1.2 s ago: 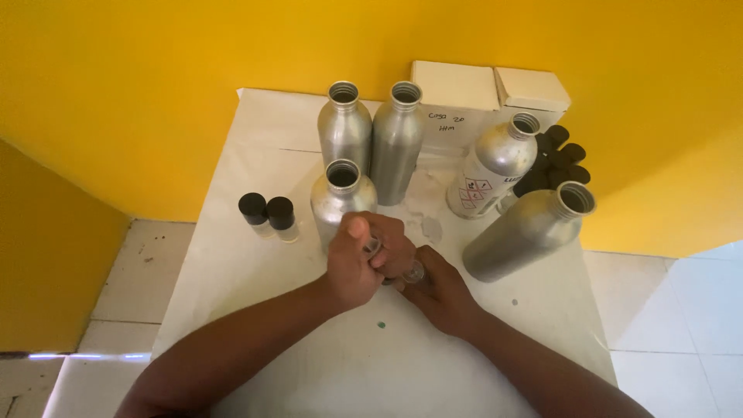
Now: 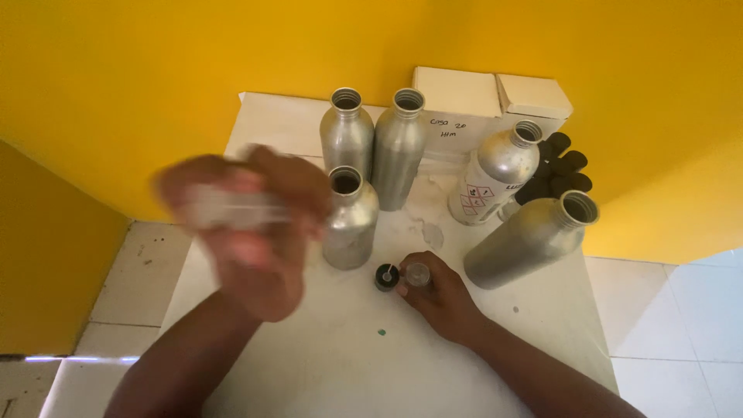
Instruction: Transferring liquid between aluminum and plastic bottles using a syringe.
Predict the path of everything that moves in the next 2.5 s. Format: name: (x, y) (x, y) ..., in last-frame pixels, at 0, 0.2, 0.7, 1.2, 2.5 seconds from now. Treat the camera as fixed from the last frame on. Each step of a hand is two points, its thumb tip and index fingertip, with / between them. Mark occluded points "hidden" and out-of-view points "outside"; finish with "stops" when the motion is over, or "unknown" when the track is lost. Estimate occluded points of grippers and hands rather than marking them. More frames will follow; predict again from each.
clear plastic syringe: (246, 210) (189, 192) (343, 167) (336, 162) (327, 147)
left hand: (251, 229)/(249, 177) (159, 227)/(171, 170) (351, 163)/(354, 154) (318, 135)/(340, 133) (321, 131)/(340, 125)

